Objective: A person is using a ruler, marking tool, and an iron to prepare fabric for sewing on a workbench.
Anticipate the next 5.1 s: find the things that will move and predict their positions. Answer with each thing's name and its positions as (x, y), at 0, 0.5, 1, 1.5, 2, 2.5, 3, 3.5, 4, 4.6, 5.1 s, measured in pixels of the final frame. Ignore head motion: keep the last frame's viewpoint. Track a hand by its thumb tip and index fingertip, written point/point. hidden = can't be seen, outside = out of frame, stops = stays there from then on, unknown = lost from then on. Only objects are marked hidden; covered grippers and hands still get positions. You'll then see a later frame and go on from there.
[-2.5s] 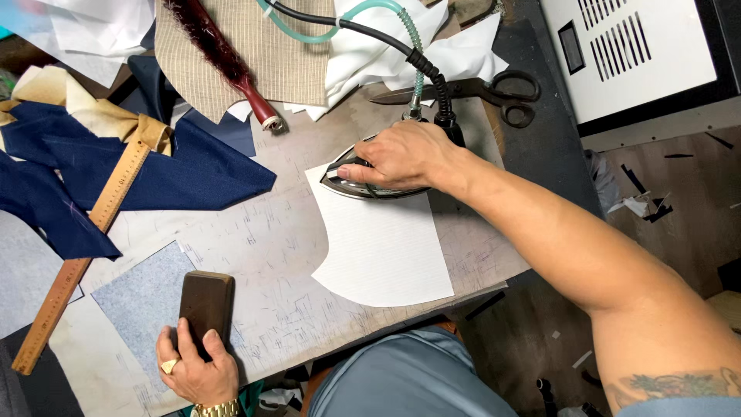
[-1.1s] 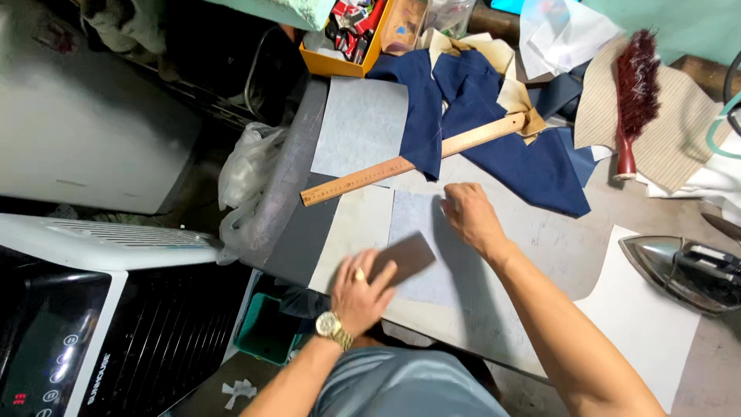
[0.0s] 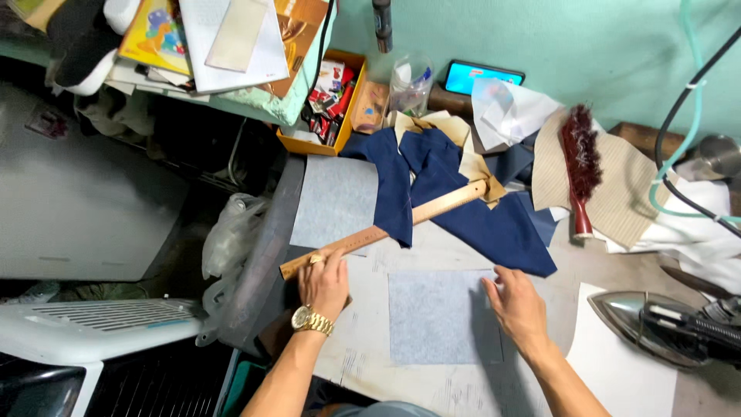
dark brown wooden block: (343, 301) (332, 290) stops
wooden ruler: (384, 229) (373, 229) (354, 237) (358, 337) (385, 346) (386, 340) (385, 342) (386, 342) (384, 343) (384, 344) (443, 340)
square gray-blue interfacing piece: (445, 316) (444, 313) (444, 313) (453, 336) stops
pink tailor's chalk: hidden hidden (372, 123) (444, 389) (469, 382) (472, 366) (466, 360) (466, 360) (470, 351) (462, 353) (495, 378)
left hand: (342, 261)/(343, 249) (344, 255)/(336, 239) (354, 244)/(351, 240) (331, 356)/(336, 340) (364, 351)/(374, 337) (364, 345)/(373, 331) (365, 345)/(373, 332) (366, 346)/(373, 332) (366, 347)/(375, 333) (366, 348)/(374, 334) (446, 373)/(439, 355)
right hand: (485, 284)/(494, 273) (354, 117)/(370, 109) (369, 136)/(377, 140) (447, 396)/(436, 381) (464, 386)/(461, 385) (470, 369)/(469, 364) (464, 364)/(463, 359) (465, 363)/(464, 358) (469, 355)/(470, 353) (460, 354)/(462, 358) (495, 383)/(497, 386)

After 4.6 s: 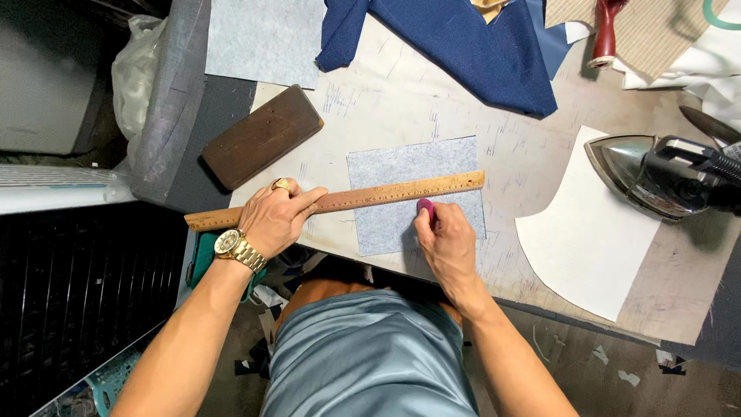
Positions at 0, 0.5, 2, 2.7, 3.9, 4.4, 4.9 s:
wooden ruler: (336, 202) (408, 194) (406, 186) (405, 186) (206, 78) (194, 73) (296, 121)
pink tailor's chalk: (426, 210) (460, 234) (427, 147) (428, 254) hidden hidden hidden
blue ballpoint pen: hidden hidden hidden hidden hidden outside (491, 40)
left hand: (314, 205)/(325, 191) (406, 230)/(399, 212) (407, 225)/(401, 207) (407, 224)/(399, 208) (201, 127)/(202, 114) (190, 122)/(192, 110) (297, 183)/(295, 176)
right hand: (424, 210)/(426, 215) (460, 239)/(461, 242) (431, 147)/(430, 137) (428, 261)/(427, 255) outside outside (492, 26)/(474, 32)

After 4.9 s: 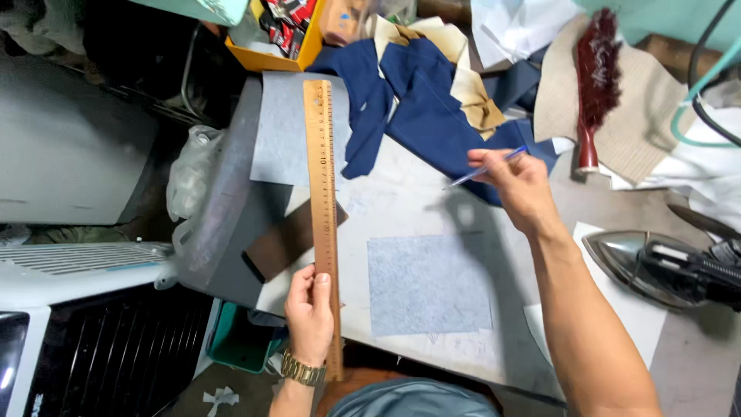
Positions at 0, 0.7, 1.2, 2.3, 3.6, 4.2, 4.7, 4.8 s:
steam iron: (648, 269) (648, 269) (648, 269) (648, 269) outside (643, 294) (614, 287) (604, 280)
dark brown wooden block: (292, 239) (292, 239) (292, 239) (292, 239) (648, 242) (570, 342) (547, 350) (545, 350)
wooden ruler: (325, 229) (382, 303) (395, 294) (386, 284) (397, 279) stops
blue ballpoint pen: (486, 168) (501, 272) (443, 327) (441, 308) (433, 275) stops
left hand: (323, 278)/(321, 268) (381, 337)/(378, 327) (402, 343)/(399, 293) (393, 327)/(389, 275) (623, 264)/(644, 242) (564, 368)/(574, 345) (536, 372)/(559, 358) (536, 368)/(556, 357)
right hand: (486, 155)/(473, 156) (519, 249)/(476, 257) (414, 335)/(424, 316) (437, 309)/(431, 299) outside (680, 272)/(703, 294) (658, 250)/(661, 278) (649, 244)/(653, 272)

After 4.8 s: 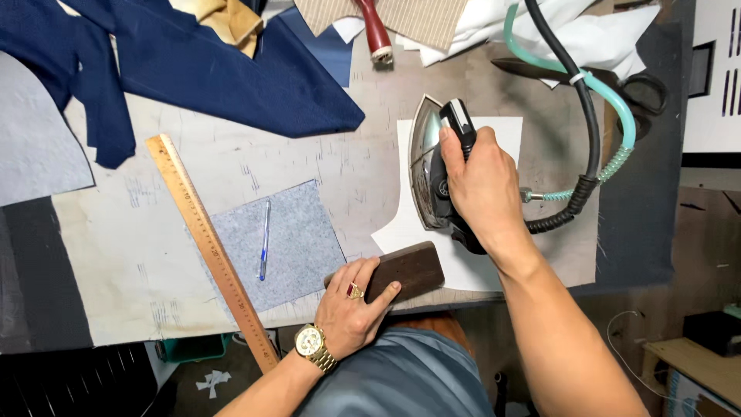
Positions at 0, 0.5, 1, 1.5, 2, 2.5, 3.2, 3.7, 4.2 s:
steam iron: (442, 176) (422, 172) (427, 169) (440, 163) stops
dark brown wooden block: (390, 276) (389, 278) (117, 257) (97, 257) stops
wooden ruler: (215, 257) (215, 257) (215, 257) (230, 273) (231, 268) (228, 266) (227, 264) (228, 263) (229, 257)
blue ballpoint pen: (265, 240) (265, 240) (265, 240) (276, 243) (308, 311) (302, 308) (303, 307) (302, 308) (252, 282)
left hand: (385, 298)/(397, 281) (386, 299)/(398, 284) (150, 273)/(111, 261) (251, 304)/(232, 262) (255, 303)/(226, 263) (255, 304)/(221, 265) (253, 303)/(223, 265) (253, 302)/(222, 264) (252, 304)/(228, 260)
right hand: (446, 131)/(468, 157) (422, 119)/(441, 141) (415, 116)/(429, 132) (293, 239)/(285, 233) (297, 310)/(297, 305) (289, 306)/(293, 303) (292, 304)/(292, 302) (293, 308)/(292, 302) (240, 283)/(238, 274)

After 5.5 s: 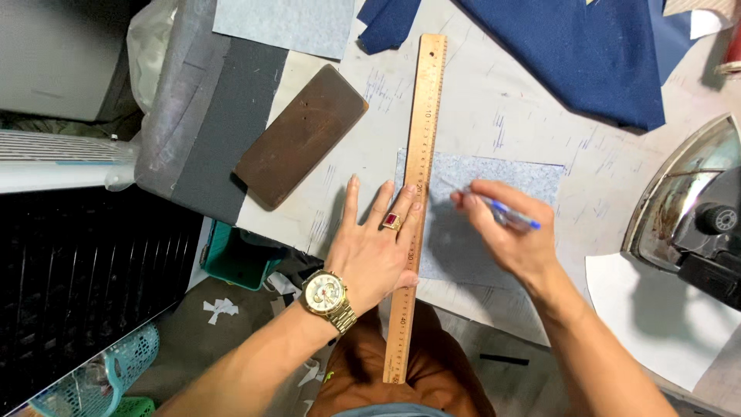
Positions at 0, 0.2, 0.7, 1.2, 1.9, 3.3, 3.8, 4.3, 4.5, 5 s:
wooden ruler: (415, 208) (416, 200) (415, 197) (414, 202) (411, 201) (411, 197) (411, 194) (412, 192) (410, 198) (409, 216)
blue ballpoint pen: (491, 204) (482, 169) (460, 296) (483, 145) (447, 281) stops
right hand: (455, 201)/(458, 189) (455, 168)/(457, 156) (439, 290)/(427, 277) (452, 141)/(443, 151) (418, 284)/(431, 267) stops

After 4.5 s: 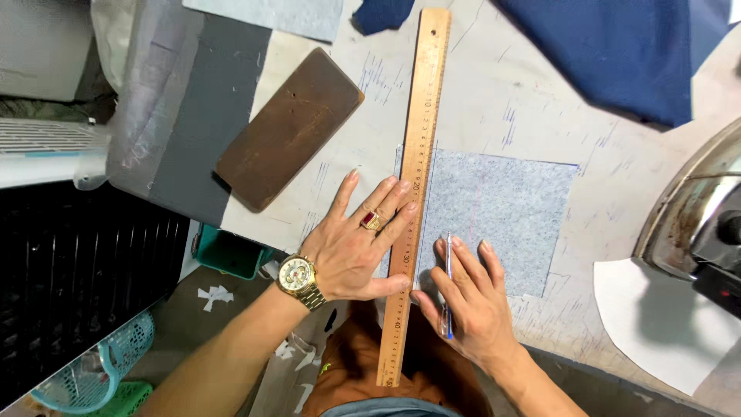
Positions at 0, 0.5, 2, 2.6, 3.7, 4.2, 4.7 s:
wooden ruler: (411, 198) (409, 218) (412, 210) (412, 211) (414, 205) stops
blue ballpoint pen: (448, 285) (448, 289) (450, 285) (451, 286) (451, 284) (490, 260) (460, 300)
right hand: (416, 288)/(432, 273) (415, 293)/(430, 272) (416, 290)/(433, 269) (417, 291)/(432, 268) (416, 290)/(432, 269) (457, 253)/(455, 237) (430, 291)/(422, 269)

